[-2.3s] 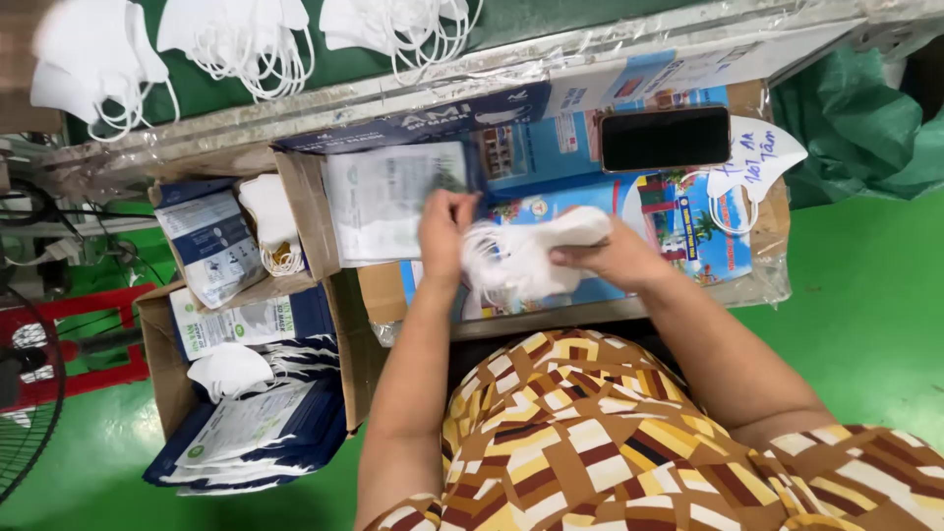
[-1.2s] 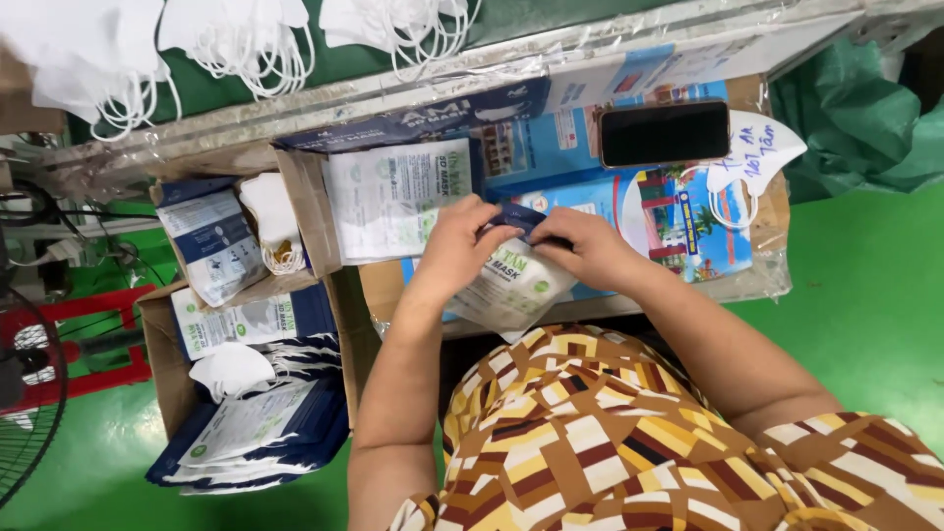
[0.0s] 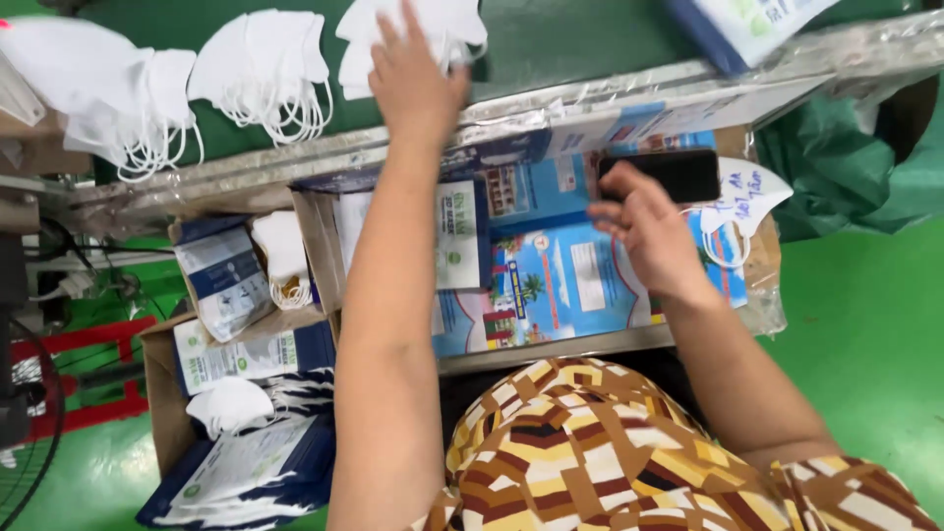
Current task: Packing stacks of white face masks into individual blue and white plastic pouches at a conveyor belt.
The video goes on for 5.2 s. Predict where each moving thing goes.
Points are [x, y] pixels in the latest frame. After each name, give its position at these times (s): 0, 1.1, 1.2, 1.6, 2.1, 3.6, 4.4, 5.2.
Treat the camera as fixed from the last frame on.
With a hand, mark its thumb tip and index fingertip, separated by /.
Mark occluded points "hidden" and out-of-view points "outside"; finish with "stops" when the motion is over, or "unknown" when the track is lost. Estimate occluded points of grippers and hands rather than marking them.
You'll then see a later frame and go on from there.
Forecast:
stack of white face masks: [413, 38] [553, 264] [615, 292] [574, 238] [564, 240] hidden hidden hidden
stack of white face masks: [263, 68] [263, 68] [263, 68] [263, 68] [263, 68] [263, 68] [400, 38] [559, 239]
blue and white plastic pouch: [448, 236] [448, 236] [448, 236] [411, 226] [409, 231] [518, 289] [727, 14] hidden
left hand: [456, 68]/[400, 5] [518, 267]/[516, 218] [491, 246]/[479, 207] [470, 239]/[463, 213] [476, 239]/[463, 221] [525, 258]/[520, 255] [442, 68]/[391, 0] [540, 286]/[542, 207]
right hand: [636, 194]/[619, 171] [564, 282]/[560, 262] [602, 276]/[592, 266] [586, 245]/[586, 231] [575, 255]/[576, 225] [536, 265]/[533, 250] [606, 222]/[590, 210] [544, 271]/[554, 213]

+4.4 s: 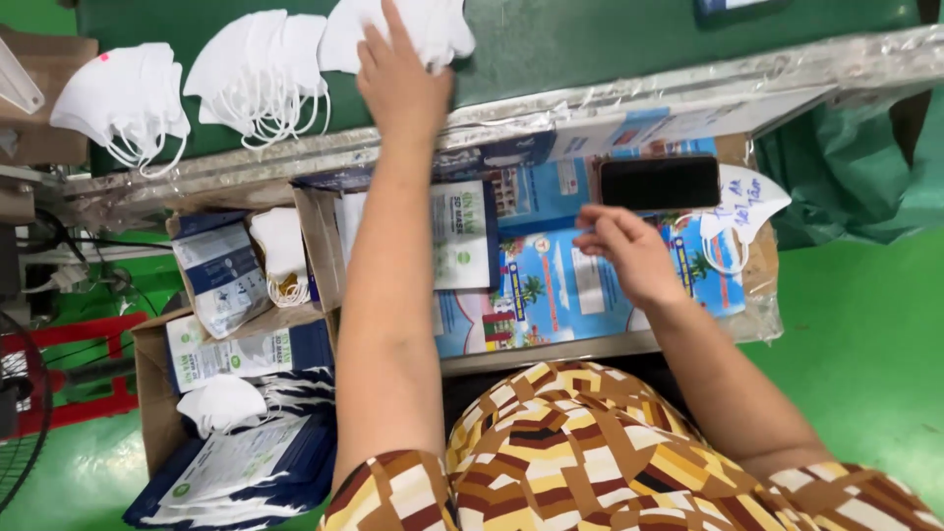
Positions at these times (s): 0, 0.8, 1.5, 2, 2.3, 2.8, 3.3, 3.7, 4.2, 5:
stack of white face masks: [398, 32] [555, 241] [574, 221] [568, 227] [565, 230] [566, 228] [562, 230] [554, 236] [541, 232] hidden
blue and white plastic pouch: [451, 236] [451, 236] [414, 225] [428, 216] [426, 227] [431, 229] [410, 225] [408, 224] [486, 208] [526, 275]
left hand: [442, 62]/outside [541, 284]/[543, 204] [484, 241]/[469, 212] [490, 228]/[483, 204] [480, 241]/[475, 218] [490, 244]/[484, 223] [460, 233]/[460, 217] [459, 223]/[450, 223] [517, 256]/[504, 261] [532, 254]/[528, 249]
right hand: [608, 219]/[592, 207] [545, 268]/[556, 210] [590, 227]/[591, 206] [579, 239]/[579, 213] [578, 240]/[577, 214] [580, 240]/[578, 215] [578, 243]/[574, 215] [568, 253]/[568, 228] [535, 234]/[545, 222] [550, 288]/[536, 278]

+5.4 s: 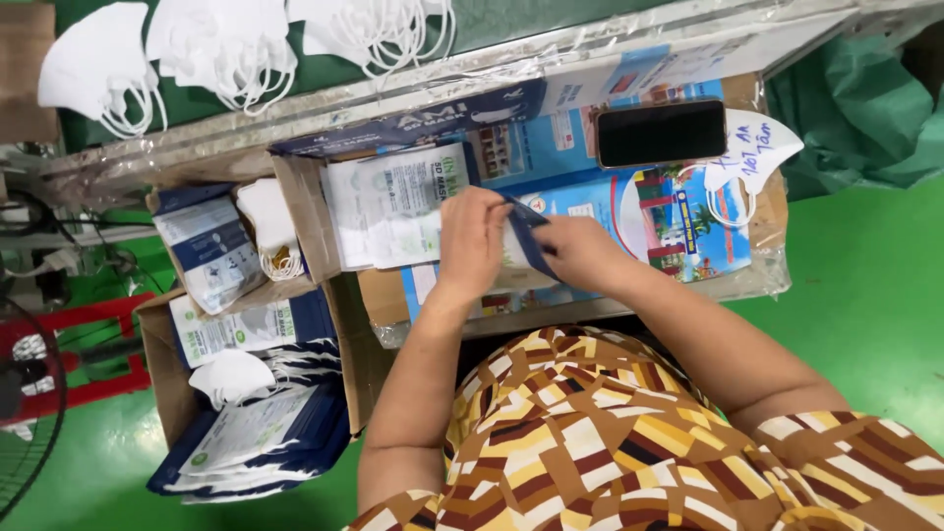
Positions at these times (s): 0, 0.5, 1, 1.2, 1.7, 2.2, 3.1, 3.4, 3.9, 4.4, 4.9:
stack of white face masks: [369, 27] [369, 27] [369, 27] [369, 27] [369, 27] [369, 27] [544, 224] [550, 220] [578, 192] [572, 194] [556, 205]
blue and white plastic pouch: [510, 243] [518, 269] [524, 270] [522, 271] [525, 266] [666, 41] hidden hidden hidden hidden hidden
left hand: [506, 207]/[499, 205] [522, 236]/[513, 230] [524, 237]/[511, 229] [517, 248]/[514, 235] [512, 239]/[511, 231] [442, 68]/[377, 17] [530, 259]/[520, 171] [516, 228]/[506, 172] [468, 214]/[458, 187] [466, 216]/[456, 189] [464, 191]/[455, 185]
right hand: [545, 257]/[542, 252] [531, 242]/[524, 225] [537, 234]/[530, 221] [538, 241]/[526, 219] [540, 242]/[536, 228] [687, 123]/[672, 111] [537, 252]/[556, 175] [562, 236]/[561, 217] [596, 192]/[599, 185] [586, 197]/[587, 182] [571, 223]/[567, 199]

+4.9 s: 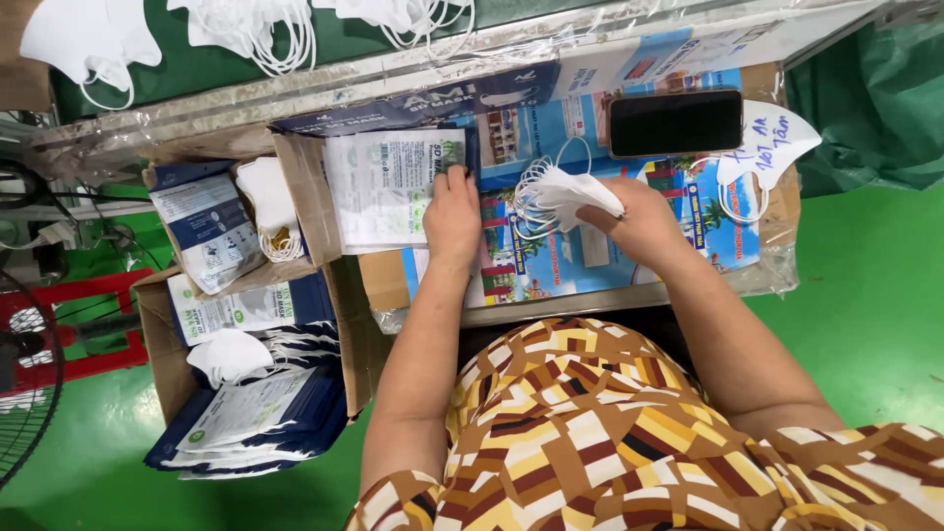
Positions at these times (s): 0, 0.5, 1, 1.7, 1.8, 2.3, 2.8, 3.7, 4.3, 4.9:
stack of white face masks: [569, 198] [521, 211] [556, 200] hidden hidden hidden hidden hidden hidden hidden
stack of white face masks: [391, 15] [391, 15] [391, 15] [391, 15] [391, 15] [391, 15] [391, 15] outside [551, 201] [758, 227]
blue and white plastic pouch: [403, 187] [463, 176] [509, 215] [563, 255] [557, 260] [541, 252] [541, 255] hidden hidden hidden
left hand: [472, 180]/[463, 175] [500, 215]/[491, 207] [519, 196]/[506, 175] [521, 224]/[520, 211] [526, 231]/[523, 213] [534, 233]/[531, 218] [534, 231]/[529, 223] outside [524, 256]/[522, 162] [480, 199]/[473, 177]
right hand: [581, 216]/[578, 192] [535, 226]/[535, 207] [546, 238]/[539, 229] [571, 233]/[560, 221] [565, 240]/[562, 235] [553, 230]/[548, 218] [550, 229]/[544, 212] [656, 169]/[644, 144] [548, 232]/[556, 174] [618, 185]/[614, 182]

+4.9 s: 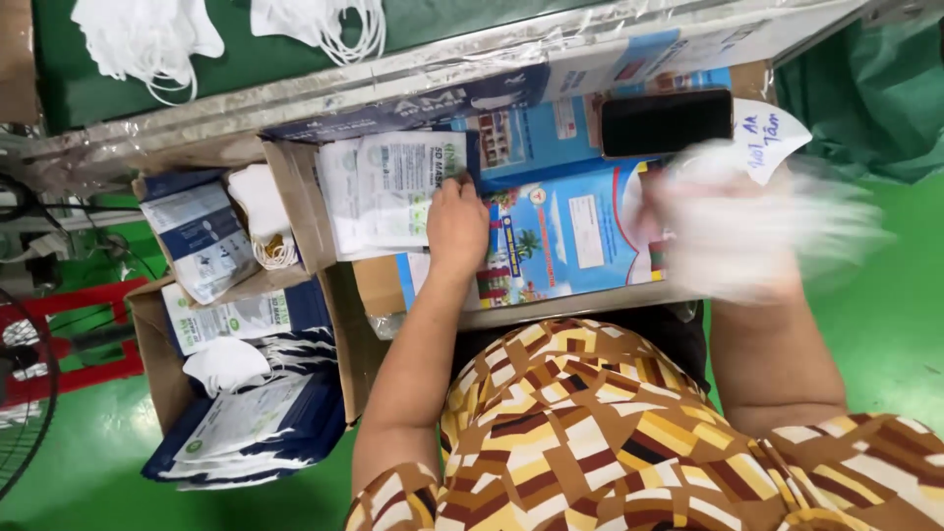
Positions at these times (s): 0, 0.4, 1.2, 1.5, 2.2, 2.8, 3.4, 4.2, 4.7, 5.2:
stack of white face masks: [752, 229] [584, 193] [560, 193] [551, 200] hidden hidden hidden hidden hidden hidden
stack of white face masks: [314, 21] [314, 21] [314, 21] [314, 21] [314, 21] [314, 21] [314, 21] outside [582, 155] [590, 181]
blue and white plastic pouch: [403, 190] [404, 189] [494, 171] [489, 205] [521, 265] [534, 264] [546, 251] hidden hidden hidden
left hand: [476, 203]/[468, 181] [472, 203]/[464, 172] [516, 224]/[505, 226] [504, 202]/[479, 169] [516, 232]/[513, 222] [525, 229]/[517, 214] [545, 225]/[544, 212] outside [547, 208]/[553, 185] [520, 213]/[507, 183]
right hand: [613, 188]/[609, 185] [594, 191]/[593, 169] [544, 196]/[557, 189] [540, 229]/[532, 220] [536, 248]/[532, 231] [562, 230]/[565, 223] [565, 220]/[563, 211] [636, 170]/[627, 144] [594, 191]/[606, 141] [607, 196]/[606, 154]

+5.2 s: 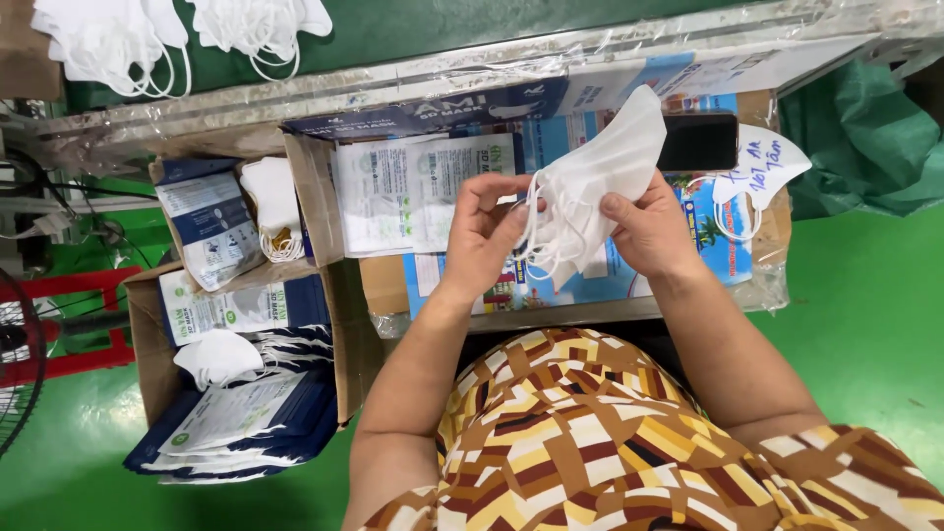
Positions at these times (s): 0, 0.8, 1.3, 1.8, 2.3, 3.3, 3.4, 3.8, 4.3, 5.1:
stack of white face masks: [593, 184] [589, 193] [569, 201] [559, 210] [564, 242] [587, 230] [596, 224] [611, 208] [589, 222] [582, 210]
left hand: [524, 212]/[513, 182] [535, 227]/[524, 196] [509, 199]/[507, 193] [410, 183]/[414, 179] [507, 233]/[476, 207] [533, 269]/[539, 271] [538, 272]/[544, 272] [550, 280]/[558, 280] [502, 225]/[508, 212] [374, 220]/[368, 219]
right hand: [609, 200]/[610, 160] [604, 206]/[597, 172] [592, 213]/[582, 178] [571, 214]/[569, 183] [579, 244]/[598, 228] [610, 230]/[634, 221] [620, 222]/[635, 207] [627, 222]/[647, 194] [603, 229]/[608, 212] [592, 217]/[607, 188]

